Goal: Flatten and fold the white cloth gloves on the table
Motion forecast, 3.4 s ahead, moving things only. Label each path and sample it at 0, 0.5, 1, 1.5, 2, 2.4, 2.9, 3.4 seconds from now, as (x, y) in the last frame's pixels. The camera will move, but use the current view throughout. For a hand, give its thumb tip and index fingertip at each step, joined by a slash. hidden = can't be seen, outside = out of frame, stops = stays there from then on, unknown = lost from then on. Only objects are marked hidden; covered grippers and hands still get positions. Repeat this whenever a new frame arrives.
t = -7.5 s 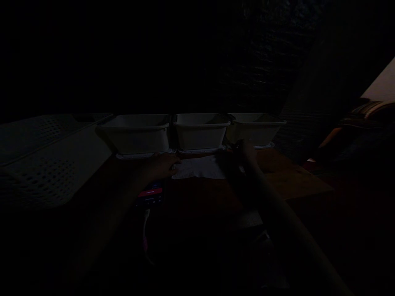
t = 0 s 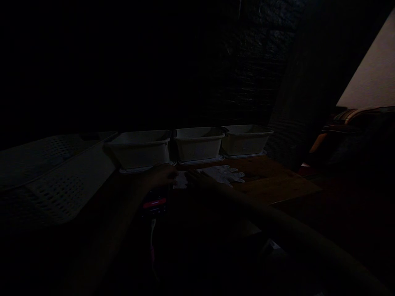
left hand: (175, 181)/(178, 176) (174, 185)/(183, 170) (179, 179)/(188, 169) (178, 185)/(183, 174) (177, 185)/(184, 171) (178, 187)/(182, 173) stops
right hand: (190, 185)/(187, 177) (187, 188)/(182, 177) (193, 181)/(188, 171) (194, 183)/(194, 171) (181, 181)/(181, 171) (187, 182)/(188, 171) (203, 179)/(204, 170) (179, 182)/(180, 170)

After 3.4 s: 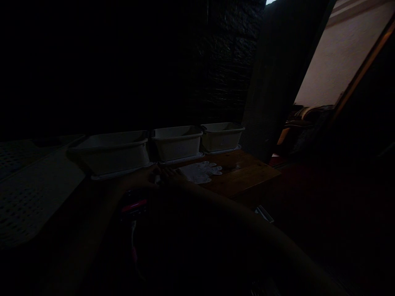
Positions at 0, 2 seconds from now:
right hand: (160, 182)/(160, 170) (219, 171)/(214, 162)

